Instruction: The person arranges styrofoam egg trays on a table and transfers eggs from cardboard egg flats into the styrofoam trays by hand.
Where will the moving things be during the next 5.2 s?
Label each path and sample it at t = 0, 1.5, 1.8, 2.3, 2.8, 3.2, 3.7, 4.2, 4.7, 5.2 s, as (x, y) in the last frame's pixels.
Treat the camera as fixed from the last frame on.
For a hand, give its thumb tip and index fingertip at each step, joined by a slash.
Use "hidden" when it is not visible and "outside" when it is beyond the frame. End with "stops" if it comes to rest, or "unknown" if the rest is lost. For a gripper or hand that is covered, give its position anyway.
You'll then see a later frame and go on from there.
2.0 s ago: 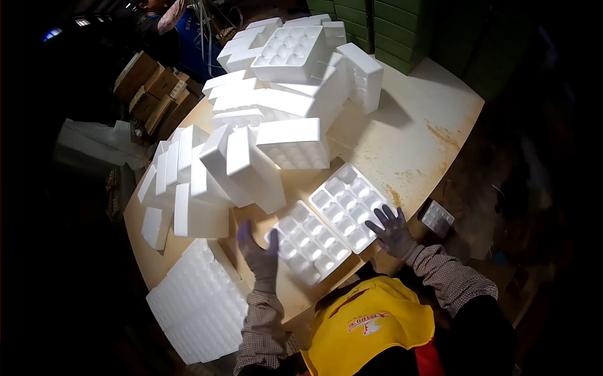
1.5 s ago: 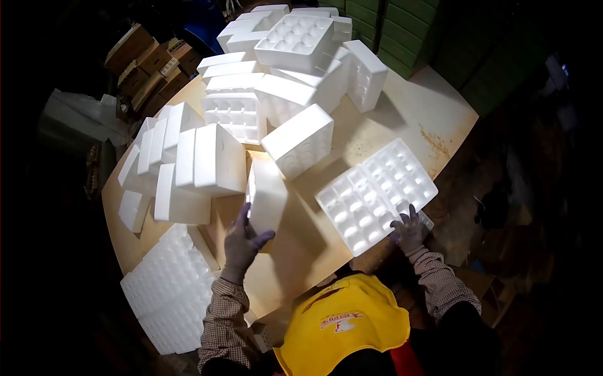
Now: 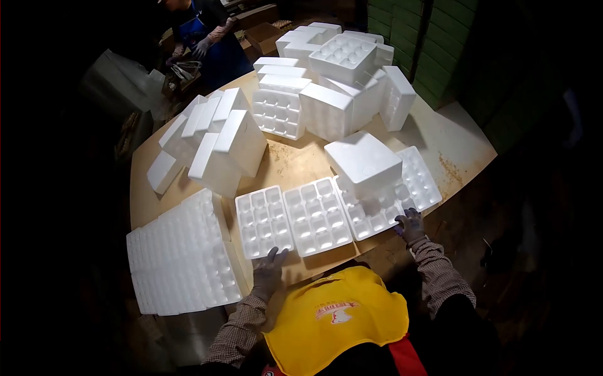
white styrofoam egg tray: (416, 179) (150, 188) (189, 162) (199, 165) (195, 169) stops
white styrofoam egg tray: (369, 207) (120, 204) (153, 189) (167, 183) stops
white styrofoam egg tray: (317, 216) (108, 211) (134, 210) (149, 197) (151, 199) (144, 196) stops
white styrofoam egg tray: (263, 222) (90, 227) (108, 218) (124, 207) stops
white styrofoam egg tray: (213, 167) (213, 167) (213, 167) (213, 167) (213, 167) (219, 160) (310, 216) stops
bundle of plastic straps: (187, 70) (187, 70) (187, 70) (187, 70) (187, 70) (187, 70) (187, 70) (165, 129) (319, 231) (291, 246)
left hand: (280, 268)/(285, 250) (93, 231)/(95, 230) (115, 218)/(119, 216) (135, 217)/(138, 215) (140, 223)/(145, 218) (161, 224)/(163, 215) (185, 199)/(184, 196) (178, 134)/(180, 135) (310, 252)/(314, 239) (282, 264)/(298, 252)
right hand: (395, 228)/(398, 219) (119, 194)/(127, 188) (156, 183)/(162, 180) (181, 192)/(184, 192) (178, 197)/(180, 196) (207, 171)/(210, 149) (324, 242)/(342, 226) (341, 261)/(358, 253) (296, 238)/(313, 223) (303, 243)/(301, 226)

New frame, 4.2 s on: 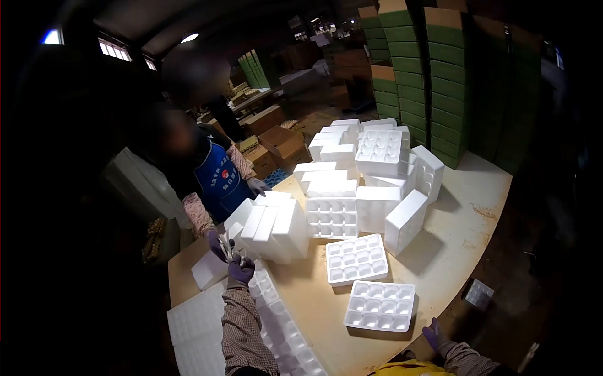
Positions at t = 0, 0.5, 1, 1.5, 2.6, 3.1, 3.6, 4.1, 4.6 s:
bundle of plastic straps: (231, 252) (410, 314) (401, 333) (394, 342) (424, 355) (484, 372) hidden hidden hidden
left hand: (239, 254)/(241, 255) (398, 335)/(398, 324) (393, 351)/(402, 337) (397, 347)/(395, 339) (424, 360)/(425, 360) (425, 359)/(424, 347) unknown
right hand: (422, 332)/(433, 321) (391, 327)/(398, 310) (400, 329)/(395, 316) (396, 344)/(386, 334) (420, 368)/(423, 348) outside/(480, 368) unknown

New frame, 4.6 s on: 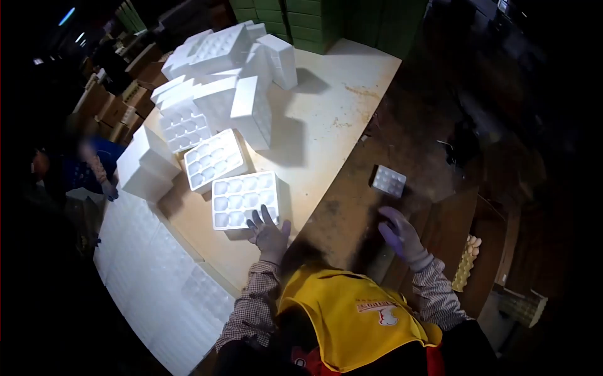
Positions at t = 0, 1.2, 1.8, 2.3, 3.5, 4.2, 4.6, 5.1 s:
white styrofoam egg tray: (245, 200) (311, 136) (327, 114) (303, 136) (288, 175) stops
white styrofoam egg tray: (216, 160) (278, 170) (298, 155) (272, 176) (261, 212) stops
white styrofoam egg tray: (155, 155) (155, 155) (207, 181) (236, 213) (227, 249) stops
white styrofoam egg tray: (186, 130) (186, 130) (186, 130) (186, 130) (187, 134) (189, 197) (195, 186) (186, 204)
white styrofoam egg tray: (217, 103) (217, 103) (217, 103) (217, 103) (216, 90) (198, 101) (167, 103) (167, 103)
white styrofoam egg tray: hidden (230, 79) (230, 79) (230, 79) (230, 79) (230, 79) (226, 88) (240, 111)
left hand: (288, 224)/(265, 209) (298, 178)/(292, 168) (224, 192)/(224, 187) (282, 228)/(269, 212) (211, 131)/(196, 132) (200, 213)/(197, 207) (221, 160)/(209, 156) (210, 176)/(202, 170)
right hand: (386, 228)/(387, 213) (341, 135)/(336, 135) (332, 158)/(330, 150) (315, 176)/(307, 171) (241, 98)/(234, 83) (220, 120)/(236, 96) (238, 88)/(239, 80) (245, 122)/(256, 122)

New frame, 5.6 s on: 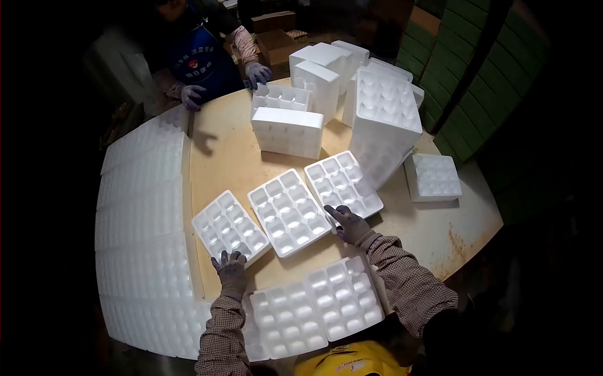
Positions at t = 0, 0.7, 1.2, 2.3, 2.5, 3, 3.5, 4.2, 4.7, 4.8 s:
white styrofoam egg tray: (288, 211) (287, 199) (329, 179) hidden hidden hidden (360, 211) stops
white styrofoam egg tray: (343, 186) (341, 197) (348, 187) hidden hidden hidden (355, 209) stops
white styrofoam egg tray: (423, 304) (423, 304) (423, 304) (406, 309) (411, 309) (495, 265) (481, 203) (497, 202) (495, 197) (495, 197)
white styrofoam egg tray: (433, 177) (433, 177) (433, 177) hidden hidden (454, 162) (456, 218) (478, 201) (476, 205) (476, 206)
white styrofoam egg tray: (387, 103) (387, 103) (387, 103) (387, 103) (387, 103) (387, 103) (387, 103) (461, 204) (452, 215) (452, 215)
white styrofoam egg tray: hidden hidden hidden hidden hidden (433, 135) (433, 135) (433, 135) (403, 128) (411, 121)
left hand: (242, 268)/(243, 261) (241, 274)/(241, 265) (254, 266)/(254, 247) (444, 267)/(452, 243) (447, 270)/(454, 244) (473, 202)/(474, 181) (462, 225)/(465, 219) (484, 220)/(482, 213) (420, 123)/(405, 131) (433, 137)/(421, 137)
right hand: (339, 228)/(325, 207) (327, 240)/(322, 239) (339, 235)/(326, 221) (409, 323)/(408, 324) (409, 325)/(409, 325) (501, 297)/(509, 286) (492, 237)/(492, 223) (489, 230)/(492, 223) stops

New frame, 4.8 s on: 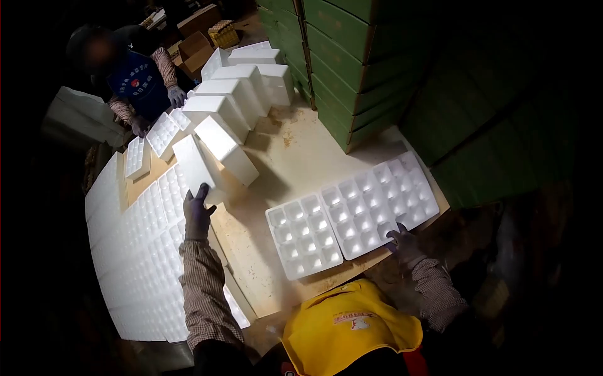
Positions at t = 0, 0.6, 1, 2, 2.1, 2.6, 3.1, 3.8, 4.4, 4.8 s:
white styrofoam egg tray: (408, 191) (409, 187) (405, 187) (399, 190) stops
white styrofoam egg tray: (304, 236) (304, 236) (304, 234) (308, 254) (309, 252) (307, 245) stops
white styrofoam egg tray: (198, 169) (253, 255) (252, 255) (258, 279) (258, 279) (265, 275) stops
white styrofoam egg tray: (228, 150) (228, 150) (228, 150) (228, 150) (228, 150) (228, 150) (278, 130) (306, 136) stops
white styrofoam egg tray: (215, 113) (215, 113) (215, 113) (215, 113) (215, 113) (215, 113) (208, 108) (254, 157) (268, 168) (271, 167)
white styrofoam egg tray: (226, 96) (226, 96) (226, 96) (226, 96) (226, 96) (226, 96) (226, 96) (226, 96) (236, 84) (214, 177)
left hand: (206, 188)/(206, 185) (252, 297)/(255, 292) (297, 283)/(294, 273) (315, 302)/(306, 296) (314, 302)/(306, 292) (246, 164)/(228, 163) (222, 87)/(201, 86) (249, 194)/(265, 182) (237, 80)/(240, 86) (204, 216)/(203, 209)
right hand: (388, 246)/(389, 237) (393, 240)/(391, 231) (392, 239)/(387, 230) (399, 242)/(392, 235) (399, 242)/(392, 235) (294, 167)/(295, 134) (307, 142)/(322, 137) (295, 163)/(300, 150) (302, 189)/(303, 180) (303, 191)/(307, 178)

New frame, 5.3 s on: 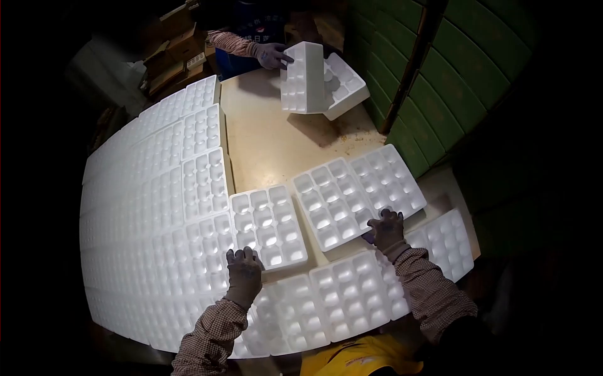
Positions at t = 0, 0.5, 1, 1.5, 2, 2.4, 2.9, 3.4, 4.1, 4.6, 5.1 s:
white styrofoam egg tray: (387, 183) (385, 191) (396, 189) (437, 204) hidden hidden hidden hidden hidden hidden hidden
white styrofoam egg tray: (334, 203) (328, 212) (338, 207) (385, 225) hidden hidden hidden hidden hidden hidden hidden
white styrofoam egg tray: (268, 228) (270, 227) (282, 226) (346, 251) hidden hidden hidden hidden hidden hidden hidden
yellow cardboard egg flat with five eggs: hidden hidden hidden hidden outside outside outside outside outside (119, 334) (113, 290)
left hand: (256, 266)/(255, 261) (285, 281)/(284, 261) (285, 280)/(284, 254) (366, 325)/(373, 304) (402, 372)/(414, 367) outside outside outside outside (99, 320)/(104, 320) (94, 280)/(97, 275)
right hand: (367, 236)/(370, 227) (370, 239)/(365, 237) (373, 240)/(363, 231) (448, 269)/(466, 249) outside outside outside outside outside (132, 339)/(133, 329) (118, 283)/(123, 278)

